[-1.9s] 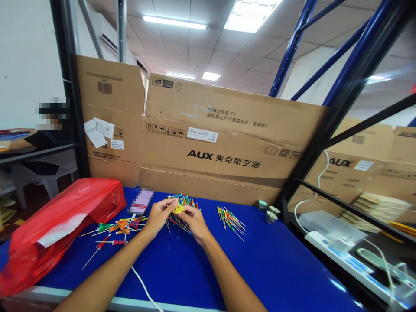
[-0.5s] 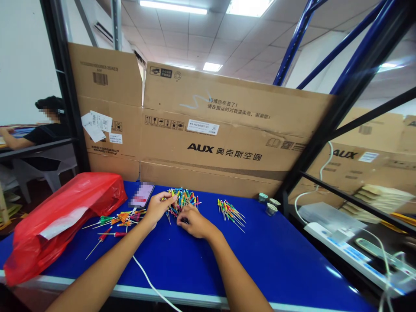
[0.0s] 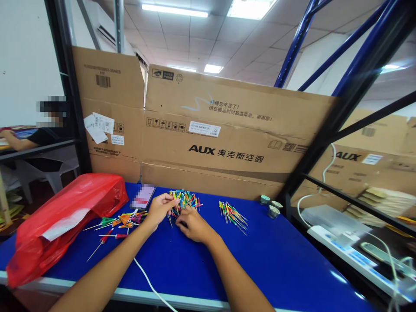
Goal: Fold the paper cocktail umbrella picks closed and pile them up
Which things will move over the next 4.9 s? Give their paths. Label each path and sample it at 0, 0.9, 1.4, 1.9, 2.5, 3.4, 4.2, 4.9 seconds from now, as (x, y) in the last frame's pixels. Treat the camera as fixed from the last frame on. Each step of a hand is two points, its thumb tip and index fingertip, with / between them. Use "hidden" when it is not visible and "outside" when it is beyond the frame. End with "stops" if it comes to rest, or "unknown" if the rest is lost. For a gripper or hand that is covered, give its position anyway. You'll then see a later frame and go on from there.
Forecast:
yellow paper umbrella pick: (175, 203) (183, 209) (182, 208) (185, 204) (186, 205) (221, 205) hidden hidden
pink paper umbrella pick: hidden hidden hidden hidden hidden hidden (185, 193) (187, 205)
left hand: (180, 199)/(176, 201) (187, 212)/(183, 211) (186, 212)/(181, 211) (188, 209)/(187, 213) (186, 209)/(185, 212) (177, 196)/(179, 201) (181, 201)/(182, 200) (185, 208)/(185, 207)
right hand: (179, 224)/(177, 225) (188, 203)/(186, 202) (184, 206)/(183, 207) (187, 201)/(186, 204) (185, 203)/(184, 207) (219, 203)/(221, 202) (190, 202)/(191, 206) (185, 207)/(184, 205)

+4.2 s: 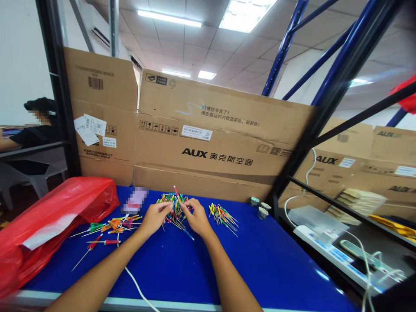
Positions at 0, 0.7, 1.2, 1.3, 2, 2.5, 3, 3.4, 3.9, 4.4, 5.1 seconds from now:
pink paper umbrella pick: (177, 196) (179, 208) (178, 209) (173, 207) (177, 203) (177, 203) (176, 202) (176, 200) (172, 198) (178, 203) (178, 199)
left hand: (173, 204)/(174, 203) (177, 211)/(177, 210) (173, 211)/(175, 211) (172, 207)/(174, 207) (176, 210)/(177, 209) (174, 209)/(176, 208) (174, 208)/(176, 210) (174, 206)/(175, 207) (174, 205)/(176, 207) (179, 210)/(180, 214) (179, 210)/(180, 211)
right hand: (182, 205)/(183, 209) (177, 209)/(176, 207) (184, 204)/(185, 204) (185, 204)/(186, 204) (178, 207)/(176, 207) (180, 206)/(180, 209) (180, 206)/(178, 205) (182, 204)/(181, 205) (176, 205)/(174, 201) (179, 203)/(177, 200) (179, 203)/(178, 206)

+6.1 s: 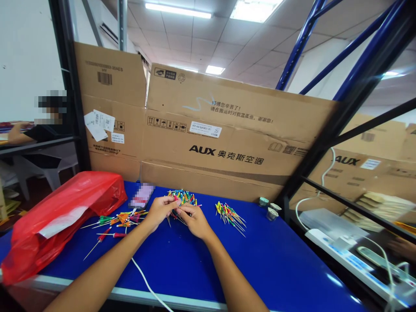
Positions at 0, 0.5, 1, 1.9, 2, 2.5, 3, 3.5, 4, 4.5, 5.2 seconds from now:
pink paper umbrella pick: (177, 203) (175, 203) (175, 204) (183, 212) (184, 212) (184, 212) (183, 211) (188, 206) (185, 203) (186, 200) (224, 206)
left hand: (181, 200)/(180, 202) (180, 200)/(176, 205) (180, 201)/(175, 206) (187, 216)/(182, 218) (187, 217)/(182, 218) (187, 219)/(183, 219) (187, 217)/(183, 217) (187, 210)/(189, 213) (185, 210)/(184, 214) (185, 209)/(185, 209) (180, 201)/(181, 208)
right hand: (177, 210)/(174, 216) (181, 224)/(180, 221) (181, 232)/(179, 234) (188, 204)/(187, 206) (189, 204)/(188, 205) (188, 205)/(187, 206) (188, 205)/(186, 203) (191, 200)/(189, 201) (184, 205)/(180, 207) (184, 205)/(182, 210) (223, 203)/(226, 206)

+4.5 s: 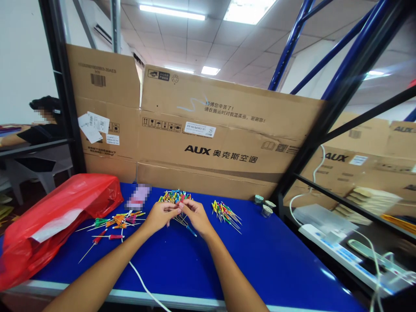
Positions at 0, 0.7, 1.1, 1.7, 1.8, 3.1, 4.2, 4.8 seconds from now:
pink paper umbrella pick: (182, 199) (219, 205) hidden hidden hidden hidden hidden hidden
yellow paper umbrella pick: hidden hidden (189, 212) (176, 210) (176, 210) (183, 207) (178, 211) (179, 208)
left hand: (181, 209)/(181, 209) (176, 201)/(177, 208) (178, 203)/(178, 209) (177, 203)/(178, 204) (177, 203)/(178, 205) (180, 211)/(180, 212) stops
right hand: (180, 205)/(178, 209) (219, 201)/(222, 205) (193, 209)/(196, 213) (176, 213)/(176, 218) (176, 214)/(175, 217) (183, 205)/(184, 206) (173, 222)/(175, 224) (177, 213)/(176, 217)

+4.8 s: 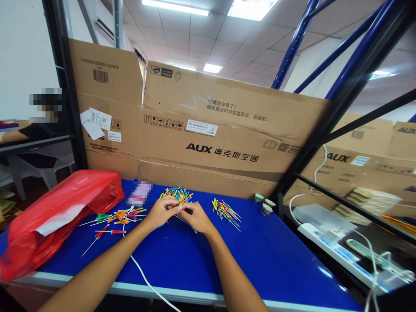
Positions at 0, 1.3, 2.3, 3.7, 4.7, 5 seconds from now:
left hand: (181, 206)/(181, 204) (181, 205)/(181, 206) (179, 203)/(181, 205) (181, 203)/(182, 209) (177, 195)/(179, 193) (177, 195)/(176, 196)
right hand: (178, 210)/(177, 214) (184, 202)/(183, 203) (185, 201)/(185, 204) (185, 201)/(183, 198) (178, 205)/(176, 207) (174, 211)/(175, 217)

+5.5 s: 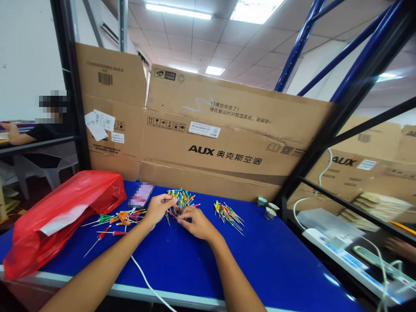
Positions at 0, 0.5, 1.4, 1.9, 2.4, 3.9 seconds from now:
yellow paper umbrella pick: (174, 202) (173, 203) (174, 204) (181, 209) stops
left hand: (178, 200)/(176, 201) (177, 199)/(175, 201) (178, 201)/(175, 202) (185, 215)/(181, 214) (184, 214)/(181, 214) (183, 211)/(178, 213)
right hand: (178, 221)/(175, 222) (176, 225)/(174, 226) (180, 220)/(178, 221) (187, 205)/(185, 205) (188, 205)/(186, 204) (181, 208)/(181, 207)

